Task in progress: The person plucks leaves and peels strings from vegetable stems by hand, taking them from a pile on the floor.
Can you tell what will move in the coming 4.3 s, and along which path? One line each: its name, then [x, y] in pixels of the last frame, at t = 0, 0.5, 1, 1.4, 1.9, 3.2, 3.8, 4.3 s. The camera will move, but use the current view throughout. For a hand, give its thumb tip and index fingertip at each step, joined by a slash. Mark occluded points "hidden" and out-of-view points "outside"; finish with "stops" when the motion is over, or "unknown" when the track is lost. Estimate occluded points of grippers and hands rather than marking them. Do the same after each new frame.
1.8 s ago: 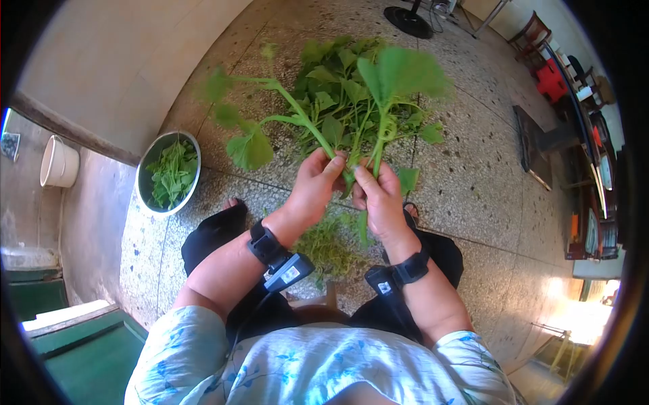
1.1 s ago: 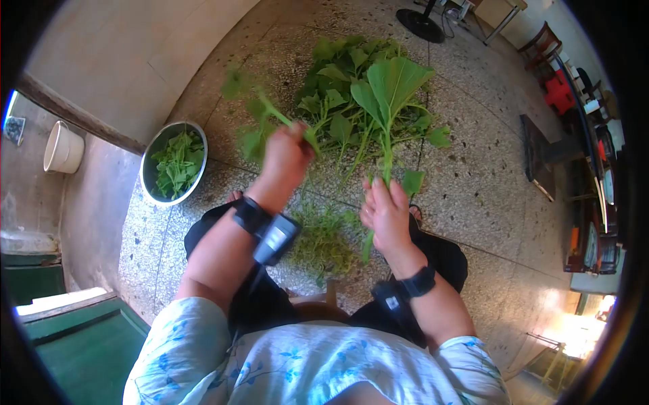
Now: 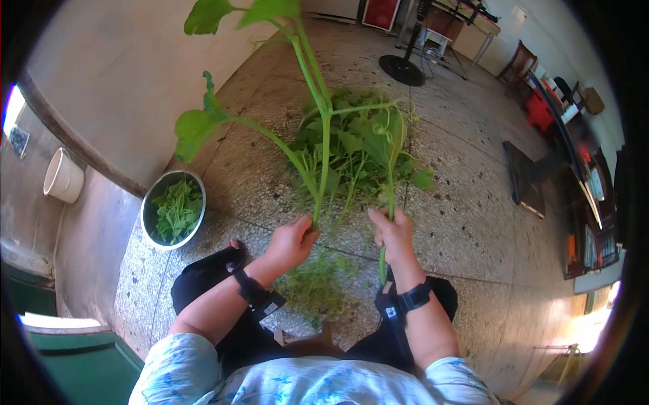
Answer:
long branched vine with several leaves: [326, 116] [402, 206] [386, 207] [330, 181] [375, 177] [340, 172] [338, 146] hidden
stalk with one large leaf: [390, 167] [447, 190] [520, 246] [490, 206] [458, 164] [437, 156] [402, 189] [402, 181]
left hand: [315, 233]/[309, 229] [310, 265]/[308, 262] [289, 245]/[290, 241] [277, 223]/[285, 221] [300, 234]/[310, 235] [234, 199]/[242, 200] [355, 222]/[350, 195] [341, 254]/[336, 253]
right hand: [372, 211]/[377, 217] [446, 186]/[438, 192] [515, 228]/[508, 229] [476, 204]/[471, 209] [421, 176]/[419, 168] [428, 195]/[428, 200] [388, 226]/[381, 230] [392, 228]/[391, 214]

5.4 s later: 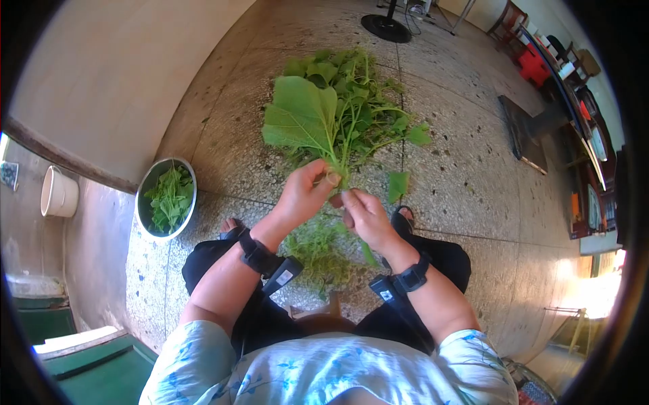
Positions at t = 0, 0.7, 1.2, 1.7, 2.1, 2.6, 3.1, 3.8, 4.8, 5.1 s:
stalk with one large leaf: [331, 154] [299, 184] [380, 139] [324, 150] [324, 157] [372, 148] [297, 167] [321, 203] [256, 174] [220, 136]
left hand: [337, 180]/[337, 177] [209, 146]/[214, 153] [275, 251]/[270, 249] [330, 163]/[328, 162] [221, 130]/[229, 134] [317, 222]/[320, 204] [307, 195]/[316, 178] [319, 194]/[322, 181] [168, 132]/[183, 124] [192, 128]/[202, 120]
right hand: [341, 197]/[332, 203] [350, 207]/[354, 214] [405, 176]/[395, 191] [348, 197]/[351, 196] [350, 195]/[354, 194] [374, 158]/[360, 163] [328, 198]/[328, 198] [333, 189]/[327, 192] [363, 256]/[371, 251] [347, 249]/[350, 242]

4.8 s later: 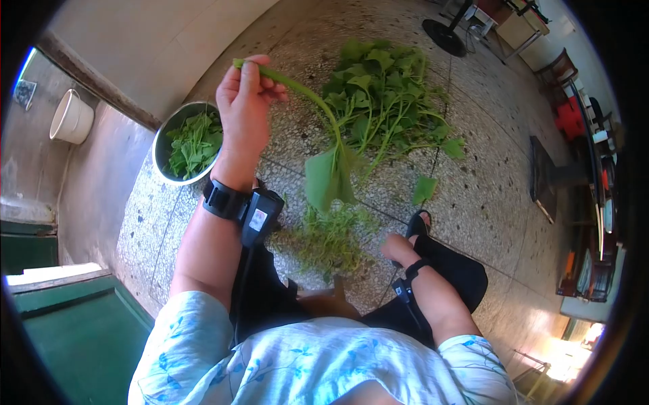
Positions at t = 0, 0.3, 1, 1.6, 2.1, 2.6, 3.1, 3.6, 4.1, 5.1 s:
stalk with one large leaf: [335, 137] [305, 86] [360, 205] [361, 202] [394, 161] [343, 125] [371, 193] [383, 163] [347, 138] [395, 204]
left hand: [249, 63]/[268, 60] [278, 68]/[290, 63] [376, 186]/[375, 177] [375, 174]/[378, 164] [353, 133]/[360, 122] [279, 86]/[283, 74] [370, 170]/[376, 165] [351, 129]/[348, 123] [282, 84]/[282, 78] [344, 150]/[348, 144]
right hand: [381, 248]/[388, 245] [373, 237]/[376, 231] [396, 175]/[394, 179] [397, 168]/[392, 171] [432, 158]/[425, 152] [476, 190]/[470, 183] [393, 166]/[389, 170] [428, 171]/[424, 175] [403, 211]/[406, 214] [401, 169]/[385, 172]

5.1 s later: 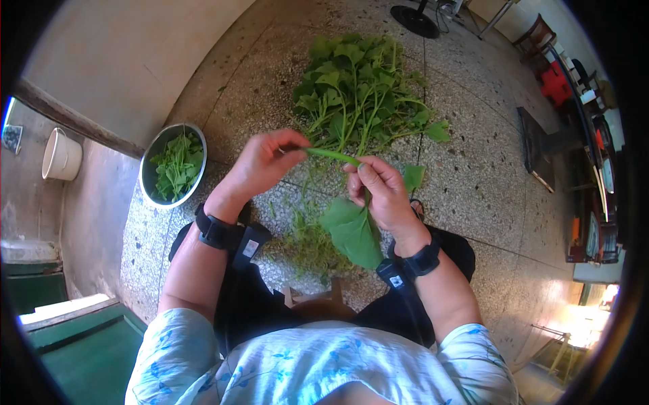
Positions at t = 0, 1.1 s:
stalk with one large leaf: [363, 202] [370, 215]
left hand: [303, 155]/[307, 148] [250, 125]/[253, 118]

